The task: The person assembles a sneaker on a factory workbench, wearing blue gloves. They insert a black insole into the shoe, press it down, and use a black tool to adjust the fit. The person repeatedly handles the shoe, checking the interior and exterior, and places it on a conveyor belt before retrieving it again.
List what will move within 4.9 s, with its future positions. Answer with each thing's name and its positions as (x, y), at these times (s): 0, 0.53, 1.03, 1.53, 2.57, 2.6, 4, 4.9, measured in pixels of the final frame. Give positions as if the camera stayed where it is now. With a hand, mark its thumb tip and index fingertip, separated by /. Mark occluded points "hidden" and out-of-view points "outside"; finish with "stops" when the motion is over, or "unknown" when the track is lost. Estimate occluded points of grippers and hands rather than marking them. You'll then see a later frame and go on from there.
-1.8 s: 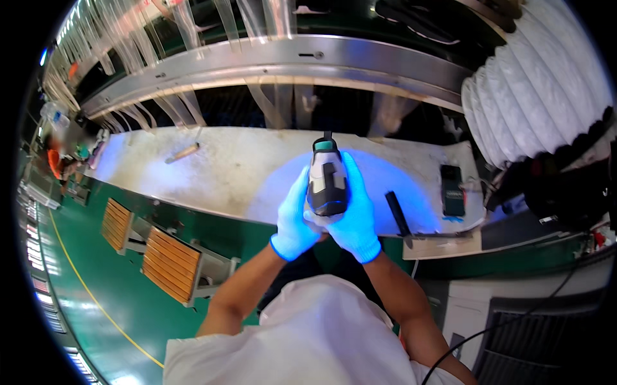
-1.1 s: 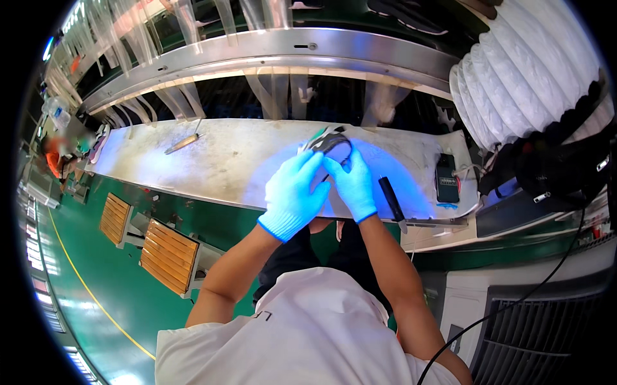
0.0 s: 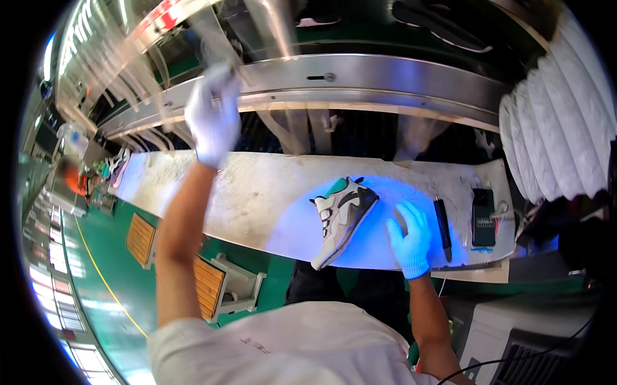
grey and white sneaker upper with teal lining: (341, 217) (340, 215) (319, 222) (370, 234) (370, 251) (370, 250) (364, 241) (345, 238)
black shoe sole with pinkish tread: hidden (388, 218) (391, 252) (384, 303) (378, 296) (379, 296) (362, 281) (345, 272)
left hand: (234, 81)/(228, 69) (337, 259)/(315, 237) (326, 240)/(316, 205) (373, 262)/(361, 235) (374, 304)/(355, 296) (375, 303)/(355, 295) (355, 288)/(361, 253) (332, 267)/(335, 239)
right hand: (390, 223)/(400, 205) (396, 228)/(411, 206) (387, 302)/(404, 270) (401, 295)/(408, 268) (371, 298)/(387, 292) (371, 298)/(387, 293) (345, 285)/(387, 244) (327, 277)/(370, 243)

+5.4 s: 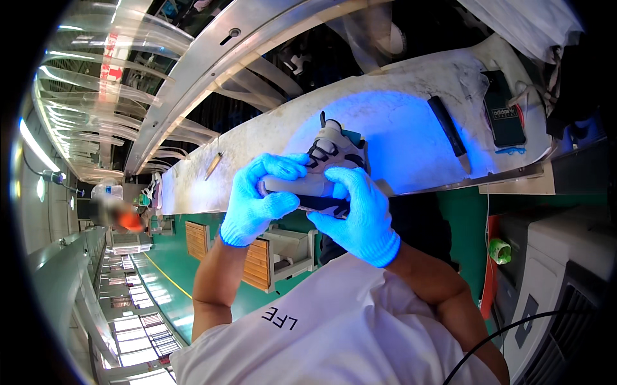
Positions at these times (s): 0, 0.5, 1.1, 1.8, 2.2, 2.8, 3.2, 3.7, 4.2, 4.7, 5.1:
grey and white sneaker upper with teal lining: (323, 168) (325, 160) (317, 156) (319, 160) (322, 176) (313, 175) (313, 175) (322, 165) (356, 161) (376, 169) (353, 196)
black shoe sole with pinkish tread: (318, 205) (317, 195) (306, 187) (306, 188) (309, 203) (302, 203) (308, 203) (305, 207) (356, 192) (401, 195) (360, 230)
left hand: (295, 204)/(294, 175) (297, 193)/(292, 158) (284, 190)/(287, 158) (295, 205)/(299, 151) (294, 219)/(300, 175) (283, 218)/(289, 177) (292, 213)/(293, 160) (328, 193)/(293, 169) (341, 225)/(327, 166) (381, 236)/(369, 213) (377, 242)/(353, 220)
right hand: (315, 213)/(331, 172) (313, 210)/(339, 169) (313, 204)/(333, 158) (314, 208)/(334, 162) (322, 214)/(337, 173) (318, 215)/(336, 173) (314, 215)/(329, 173) (310, 213)/(324, 174) (364, 224)/(386, 182) (389, 226)/(410, 179) (337, 249)/(347, 190)

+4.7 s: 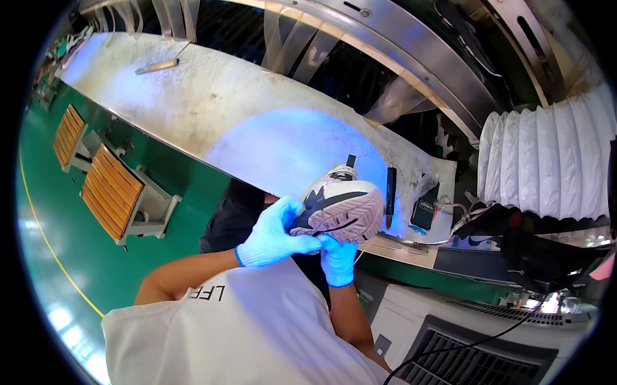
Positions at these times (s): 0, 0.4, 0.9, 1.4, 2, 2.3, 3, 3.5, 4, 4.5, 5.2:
grey and white sneaker upper with teal lining: (330, 188) (328, 202) (309, 194) (332, 201) (327, 195) (332, 205) (341, 196) (337, 173) (332, 174) (319, 174) (359, 168)
black shoe sole with pinkish tread: (339, 218) (324, 233) (303, 239) (343, 265) (344, 257) (322, 239) (353, 246) (337, 213) (325, 202) (307, 196) (382, 174)
left hand: (318, 244)/(305, 219) (312, 248)/(296, 220) (286, 267)/(294, 248) (327, 270)/(329, 253) (343, 275)/(337, 235) (310, 248)/(307, 210) (356, 245)/(354, 212) (323, 215)/(340, 193) (319, 210)/(336, 183) (278, 151)/(295, 129) (337, 185)/(356, 148)
right hand: (317, 238)/(339, 208) (327, 244)/(351, 199) (285, 257)/(315, 201) (315, 283)/(344, 225) (324, 274)/(352, 237) (319, 262)/(355, 223) (342, 252)/(357, 230) (330, 225)/(354, 195) (327, 213)/(346, 188) (347, 198)/(359, 193) (366, 199)/(389, 136)

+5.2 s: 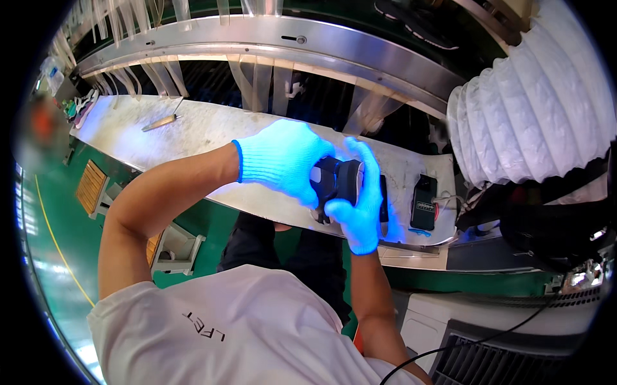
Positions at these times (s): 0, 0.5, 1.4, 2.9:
grey and white sneaker upper with teal lining: (328, 180) (325, 190) (315, 185) (322, 183)
black shoe sole with pinkish tread: (352, 182) (347, 196) (314, 212) (347, 187)
left hand: (309, 199)/(325, 163) (304, 208)/(324, 169) (297, 171)/(339, 169) (298, 199)/(311, 164)
right hand: (331, 206)/(358, 144) (350, 240)/(376, 157) (304, 220)/(331, 185) (344, 238)/(376, 155)

